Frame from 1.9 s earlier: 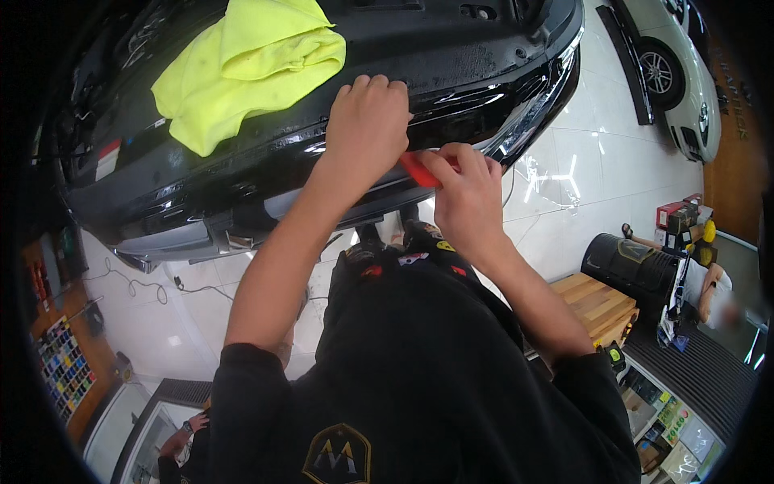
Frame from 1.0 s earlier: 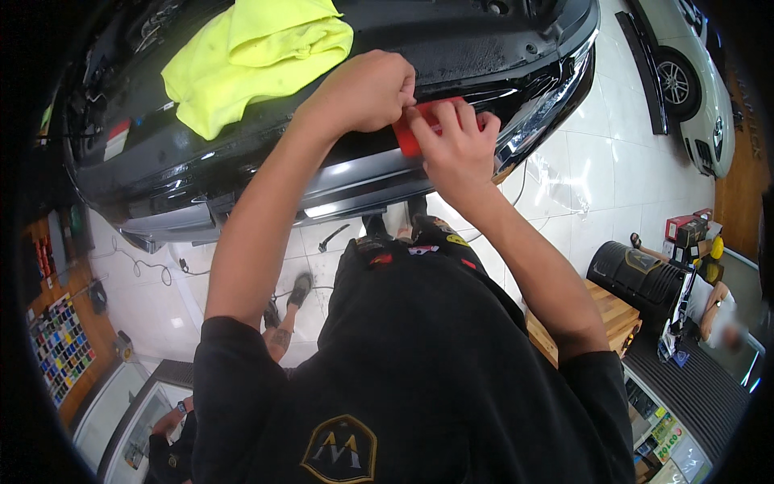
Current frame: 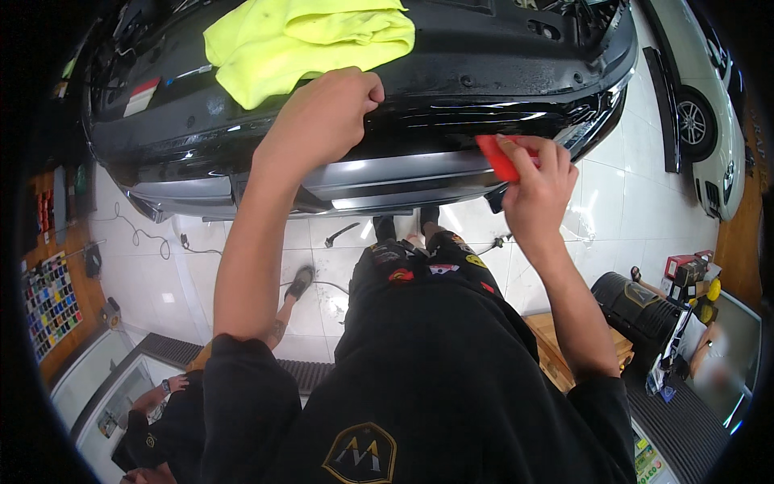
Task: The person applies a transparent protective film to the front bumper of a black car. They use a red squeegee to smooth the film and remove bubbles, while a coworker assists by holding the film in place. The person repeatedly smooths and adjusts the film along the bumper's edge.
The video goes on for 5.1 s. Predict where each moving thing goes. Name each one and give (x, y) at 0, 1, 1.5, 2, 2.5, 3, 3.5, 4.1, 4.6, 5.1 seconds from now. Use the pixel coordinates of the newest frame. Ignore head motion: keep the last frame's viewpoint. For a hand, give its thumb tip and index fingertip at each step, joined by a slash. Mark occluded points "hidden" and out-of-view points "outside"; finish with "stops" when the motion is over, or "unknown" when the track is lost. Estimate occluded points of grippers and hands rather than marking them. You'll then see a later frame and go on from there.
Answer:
red squeegee: (501, 156) (478, 161) (446, 150) (451, 133) (496, 130) (527, 133) (523, 130) (512, 126) (538, 117) (544, 110)
transparent protective film: (466, 122) (477, 122) (480, 117) (476, 110) (463, 118) (492, 121) (496, 126) (501, 123) stops
left hand: (370, 102)/(373, 98) (444, 116)/(442, 105) (402, 113)/(404, 108) (398, 111)/(404, 109) (412, 117)/(408, 109) (425, 117)/(431, 107) (448, 118)/(448, 103) stops
right hand: (522, 175)/(506, 137) (490, 176)/(468, 142) (459, 167)/(438, 136) (477, 148)/(461, 121) (520, 145)/(502, 116) (539, 146)/(535, 120) (544, 141)/(541, 120) (548, 142)/(550, 124) (558, 137)/(561, 111) (571, 128)/(571, 109)

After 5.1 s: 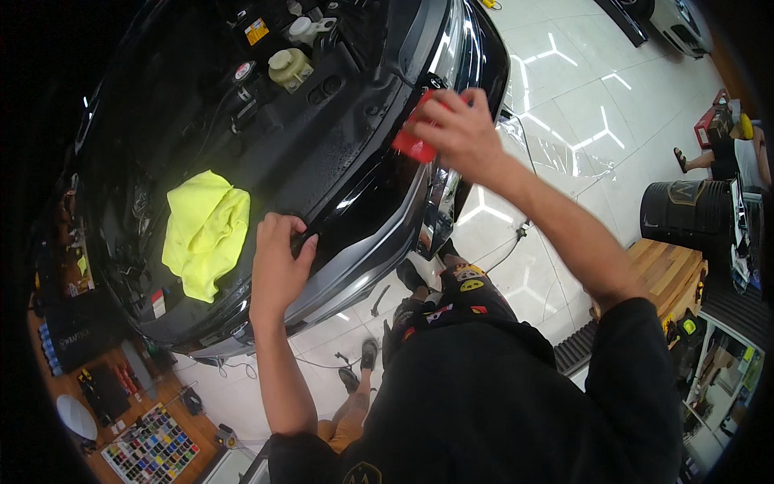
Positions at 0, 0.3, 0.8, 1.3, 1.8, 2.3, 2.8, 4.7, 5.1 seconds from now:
red squeegee: (418, 131) (429, 106) (404, 164) (424, 382) (424, 453) (424, 453) (424, 453) (372, 197) (376, 192)
transparent protective film: (360, 200) (363, 198) (362, 198) (370, 195) (362, 192) (363, 179) (369, 184) (344, 196) (343, 197)
left hand: (312, 241)/(300, 231) (312, 241)/(300, 231) (311, 241)/(301, 232) (311, 243)/(300, 234) (306, 243)/(298, 232) (308, 241)/(298, 230) (310, 241)/(300, 230) (402, 123)/(410, 129) (410, 127)/(416, 121)
right hand: (434, 140)/(410, 129) (450, 111)/(421, 101) (420, 157)/(404, 149) (428, 331)/(370, 304) (417, 162)/(419, 156) (409, 130)/(419, 128) (412, 127)/(421, 128) (394, 210)/(392, 169) (394, 207)/(393, 165)

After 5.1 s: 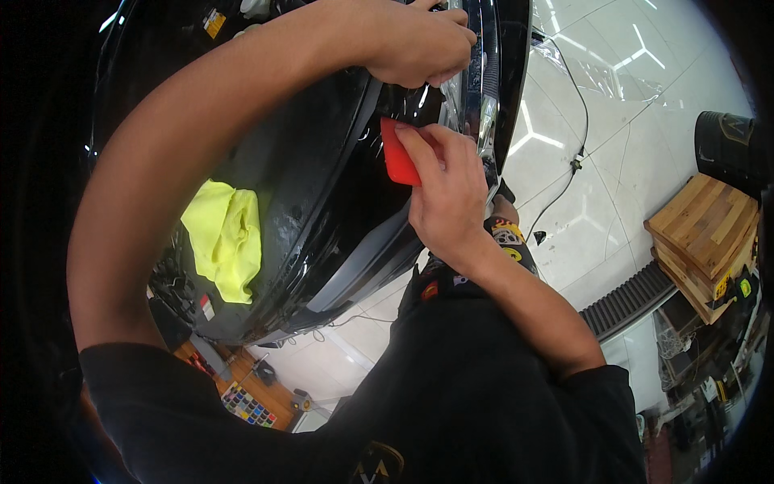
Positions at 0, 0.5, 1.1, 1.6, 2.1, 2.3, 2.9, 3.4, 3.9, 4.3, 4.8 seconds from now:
red squeegee: (402, 152) (449, 128) (425, 118) (452, 42) (442, 80) (451, 54) (468, 38) (472, 36) (412, 439) (467, 417) (467, 417)
transparent protective film: (366, 163) (376, 153) (382, 141) (402, 146) stops
spray bottle with black nozzle: hidden hidden hidden hidden hidden hidden hidden hidden (478, 263) (504, 265) (438, 322)
left hand: (417, 74)/(424, 64) (408, 69)/(423, 64) (417, 18)/(454, 7) (274, 91)/(280, 45) (317, 207)/(305, 174) (321, 225)/(309, 192) (344, 280)/(333, 255) (355, 304)/(346, 284) (483, 265)/(469, 263) (488, 239)/(491, 252) (428, 317)/(434, 313)
right hand: (418, 176)/(403, 127) (448, 154)/(440, 112) (440, 140)/(430, 102) (473, 62)/(450, 25) (441, 86)/(444, 70) (444, 60)/(449, 51) (471, 57)/(436, 38) (485, 36)/(440, 22) (336, 478)/(297, 472) (370, 436)/(330, 427) (452, 311)/(408, 305)

